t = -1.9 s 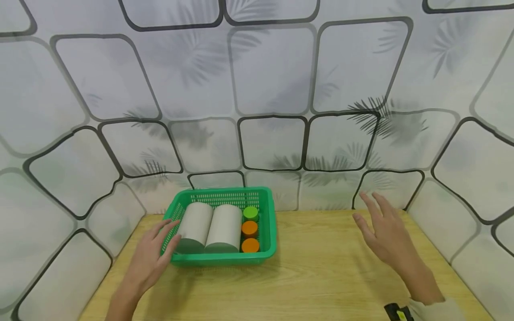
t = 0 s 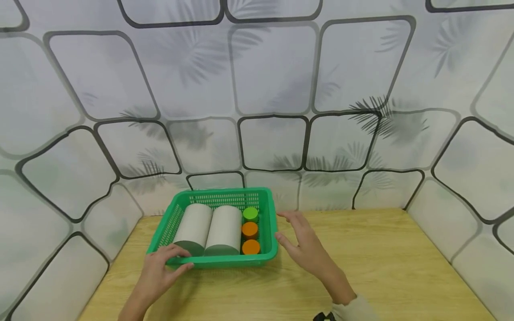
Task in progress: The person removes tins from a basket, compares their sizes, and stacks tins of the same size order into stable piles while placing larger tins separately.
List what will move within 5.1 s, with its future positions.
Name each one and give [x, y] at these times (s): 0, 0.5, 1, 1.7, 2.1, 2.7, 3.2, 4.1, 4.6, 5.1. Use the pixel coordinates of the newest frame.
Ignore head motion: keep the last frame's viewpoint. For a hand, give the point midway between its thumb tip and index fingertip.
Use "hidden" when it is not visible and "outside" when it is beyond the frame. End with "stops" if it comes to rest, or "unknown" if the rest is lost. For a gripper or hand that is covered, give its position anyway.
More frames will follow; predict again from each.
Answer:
small orange tin: [250, 230] [250, 230] [250, 230] [250, 230] [244, 231] [245, 231] [246, 230] [268, 210] [291, 207] [303, 212]
right hand: [277, 224] [257, 236] [248, 237] [242, 230] [240, 230] [242, 232] [243, 229] [262, 211] [285, 206] [299, 211]

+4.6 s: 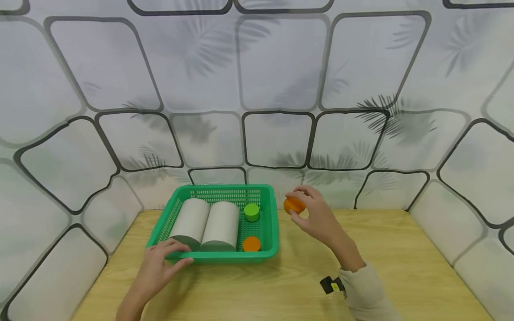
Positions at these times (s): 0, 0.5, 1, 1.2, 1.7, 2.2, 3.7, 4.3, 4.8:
small orange tin: [294, 205] [306, 211] [313, 219] [313, 223] [312, 228] [312, 229] hidden [311, 229] [311, 229]
right hand: [288, 205] [302, 210] [307, 218] [307, 221] [306, 226] [305, 227] [279, 225] [257, 233] [248, 243]

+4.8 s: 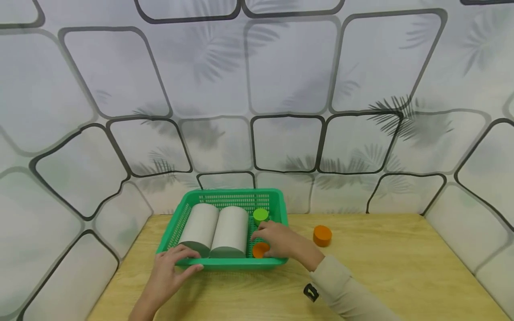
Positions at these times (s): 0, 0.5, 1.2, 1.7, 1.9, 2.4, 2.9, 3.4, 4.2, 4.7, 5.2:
small orange tin: [260, 251] [259, 251] [258, 247] [260, 241] [261, 237] [270, 235] [289, 229] [309, 222] [325, 222] [324, 227] [324, 228]
right hand: [257, 249] [254, 252] [253, 249] [255, 243] [257, 240] [264, 237] [283, 230] [304, 222] [322, 222] [320, 225] [321, 227]

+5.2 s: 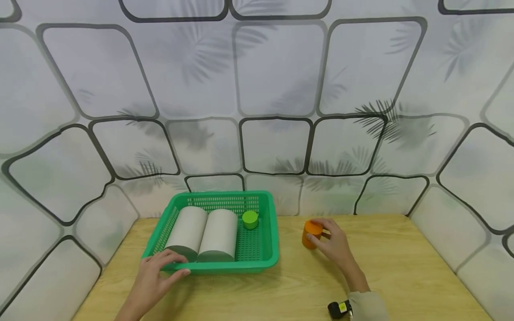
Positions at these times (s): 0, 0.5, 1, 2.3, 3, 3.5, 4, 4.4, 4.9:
right hand: [310, 228] [309, 226] [297, 221] [245, 214] [243, 218] [245, 224] [243, 222] [244, 221] [247, 214]

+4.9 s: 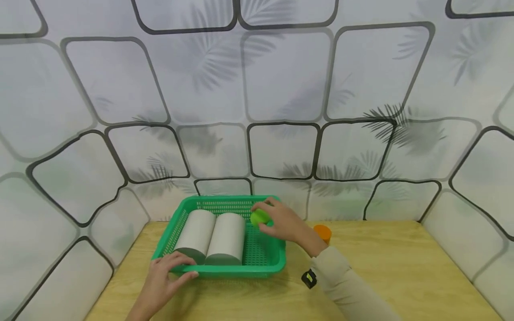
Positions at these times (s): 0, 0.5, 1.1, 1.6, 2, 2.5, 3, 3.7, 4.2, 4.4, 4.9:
small green tin: [259, 218] [275, 221] [296, 226] [316, 222] [325, 222] [324, 223] stops
right hand: [255, 217] [267, 220] [288, 226] [312, 222] [322, 222] [323, 223] [322, 225] [322, 224] [322, 218] [318, 218] [294, 227]

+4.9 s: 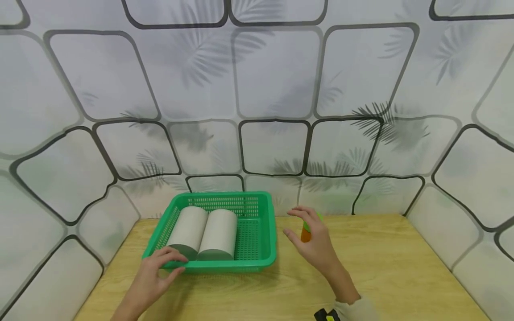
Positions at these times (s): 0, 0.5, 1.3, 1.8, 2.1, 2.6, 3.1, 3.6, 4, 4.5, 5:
large white tin: [218, 235] [218, 235] [218, 235] [218, 235] [218, 234] [219, 234] [221, 233] [229, 222] [241, 214] [259, 211] [279, 218]
right hand: [285, 222] [253, 225] [228, 214] [220, 213] [220, 217] [220, 218] [223, 218] [231, 203] [246, 196] [268, 197] [291, 204]

